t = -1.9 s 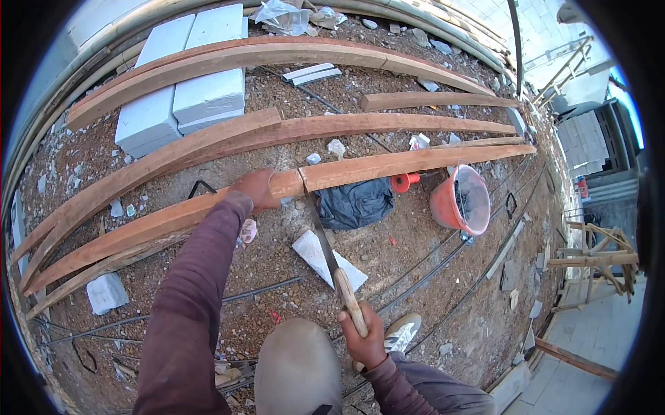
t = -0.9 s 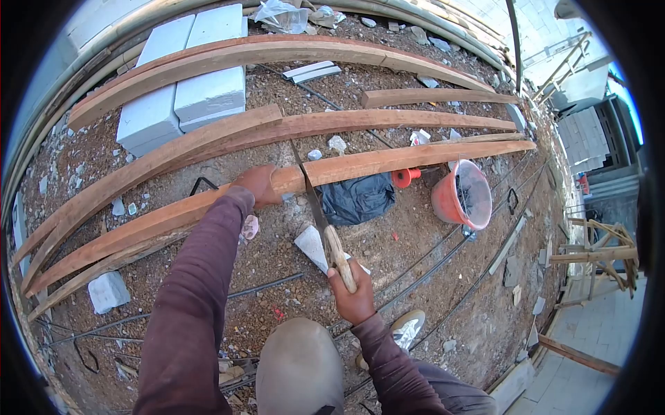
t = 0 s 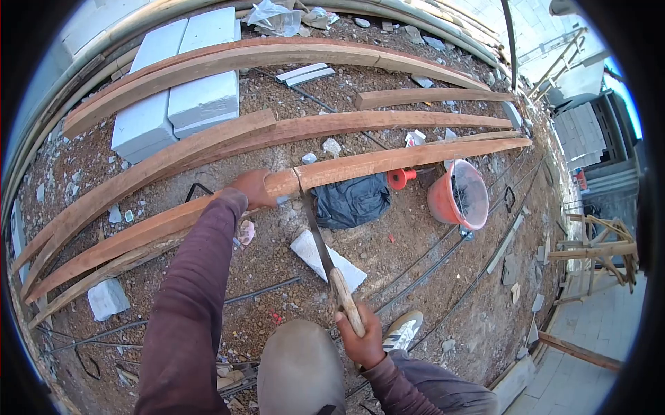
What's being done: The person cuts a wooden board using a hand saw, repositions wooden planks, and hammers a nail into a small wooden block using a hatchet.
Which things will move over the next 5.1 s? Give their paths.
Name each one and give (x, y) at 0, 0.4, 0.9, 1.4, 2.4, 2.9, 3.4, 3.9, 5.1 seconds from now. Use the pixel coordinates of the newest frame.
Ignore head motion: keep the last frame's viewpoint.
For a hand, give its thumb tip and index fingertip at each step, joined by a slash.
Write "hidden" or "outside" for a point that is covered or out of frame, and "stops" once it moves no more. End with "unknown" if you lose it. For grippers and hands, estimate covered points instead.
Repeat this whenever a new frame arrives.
hand saw with wooden handle: (330, 268) (334, 275) (321, 249) (310, 230) (480, 305) (472, 301) (462, 296) (451, 289) (451, 289)
reddish-orange wooden plank: (166, 222) (167, 226) (176, 227) (183, 242) (371, 292) stops
left hand: (274, 205)/(266, 177) (275, 204)/(267, 179) (274, 203)/(266, 178) (273, 204)/(262, 175) (293, 205)/(283, 175) unknown
right hand: (335, 310)/(343, 315) (338, 314)/(347, 321) (333, 294)/(340, 300) (329, 281)/(341, 289) (546, 391)/(533, 387) unknown

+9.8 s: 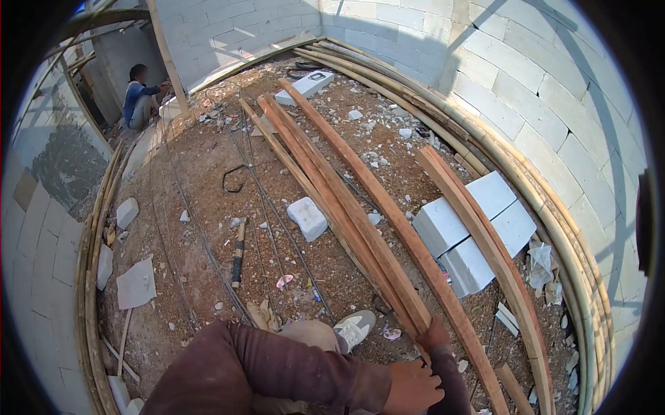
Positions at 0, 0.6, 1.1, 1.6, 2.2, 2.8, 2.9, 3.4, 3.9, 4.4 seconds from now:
reddish-orange wooden plank: (341, 215) (338, 228) (340, 235) (304, 241) (316, 233) (312, 232) (312, 232) (319, 243) stops
light brown wooden plank: (353, 211) (357, 229) (361, 236) (323, 238) (336, 231) (333, 231) (334, 232) (330, 230) (323, 228) (321, 230)
left hand: outside/(431, 394) (347, 228)/(353, 237) (363, 251)/(366, 255) (325, 244)/(332, 248) (334, 231)/(342, 236) (348, 235)/(316, 237) (346, 234)/(316, 236) (340, 229)/(315, 231) (342, 233)/(317, 235) (342, 235)/(312, 236)
right hand: (416, 338)/(433, 321) (436, 400)/(452, 385) outside/(455, 405) (439, 385)/(453, 371) (460, 373)/(474, 353) (449, 373)/(466, 353) (447, 374)/(465, 354) (449, 365)/(469, 344) (450, 372)/(471, 350) (449, 372)/(469, 349)

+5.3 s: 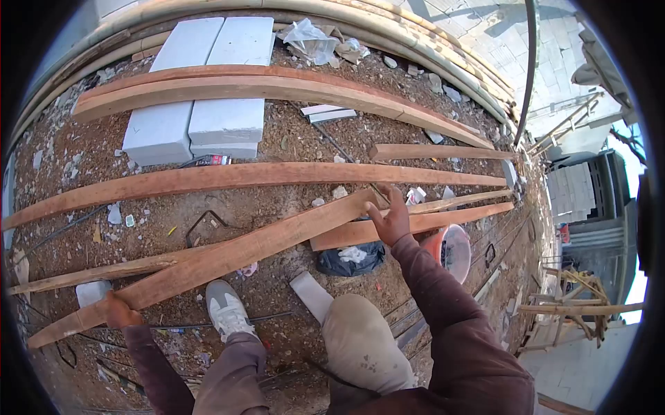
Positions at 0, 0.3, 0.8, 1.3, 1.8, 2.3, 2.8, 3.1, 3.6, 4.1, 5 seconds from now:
reddish-orange wooden plank: (203, 278) (219, 269) (219, 258) (202, 270) (127, 307) (128, 300) (118, 313) (119, 311) (142, 302) (122, 311) (223, 260)
light brown wooden plank: (203, 267) (217, 258) (216, 249) (200, 261) (126, 295) (122, 290) (111, 304) (113, 302) (135, 293) (117, 301) (221, 251)
right hand: (365, 207)/(379, 185) (374, 208)/(372, 198) (372, 195)/(361, 195) (360, 174)/(357, 192) (365, 170)/(353, 182) (356, 164)/(360, 175) (301, 234)/(288, 204) (300, 240)/(285, 213) (300, 235)/(292, 211) (297, 235)/(285, 208) (294, 223)/(290, 212)

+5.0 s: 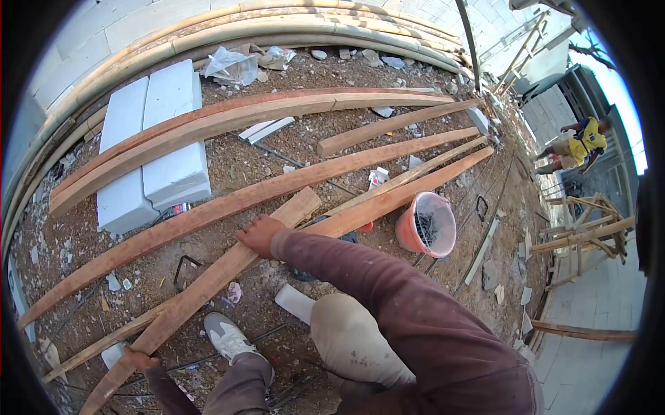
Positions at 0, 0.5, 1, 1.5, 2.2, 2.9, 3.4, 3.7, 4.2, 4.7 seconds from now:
reddish-orange wooden plank: (208, 295) (201, 294) (197, 288) (245, 236) (241, 237) (232, 227) (188, 276) (202, 277) (146, 359) (146, 359)
light brown wooden plank: (204, 287) (195, 289) (206, 265) (240, 226) (237, 226) (231, 217) (177, 267) (193, 268) (142, 352) (142, 352)
left hand: (122, 344)/(133, 343) (119, 343)/(130, 343) (299, 219)/(281, 187) (309, 216)/(298, 191) (307, 216)/(297, 192) (310, 216)/(300, 193) (291, 220)/(277, 198) (317, 342)/(310, 298) (352, 393)/(333, 351) (265, 340)/(245, 313)
right hand: (254, 245)/(248, 236) (249, 244)/(246, 238) (240, 245)/(239, 241) (230, 249)/(228, 245) (225, 250)/(223, 246) (218, 244)/(214, 241) (236, 241)/(231, 226) (288, 263)/(291, 232) (373, 316)/(374, 297) (348, 288)/(348, 285)

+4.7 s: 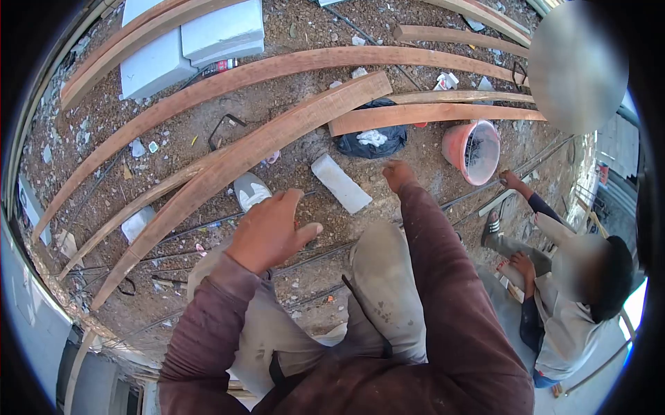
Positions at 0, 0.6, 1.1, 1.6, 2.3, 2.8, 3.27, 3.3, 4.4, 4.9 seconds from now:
left hand: (315, 228)/(298, 196) (186, 308)/(180, 288) (181, 361)/(185, 351) (170, 360)/(179, 353) (307, 407)/(297, 391) outside unknown
right hand: (383, 174)/(384, 170) (430, 300)/(432, 301) (466, 367)/(487, 369) (517, 290)/(517, 282) (538, 211)/(538, 212) (546, 231)/(542, 226) (552, 243)/(547, 240) (556, 251)/(551, 248) (531, 296)/(529, 285) (493, 311)/(496, 307)

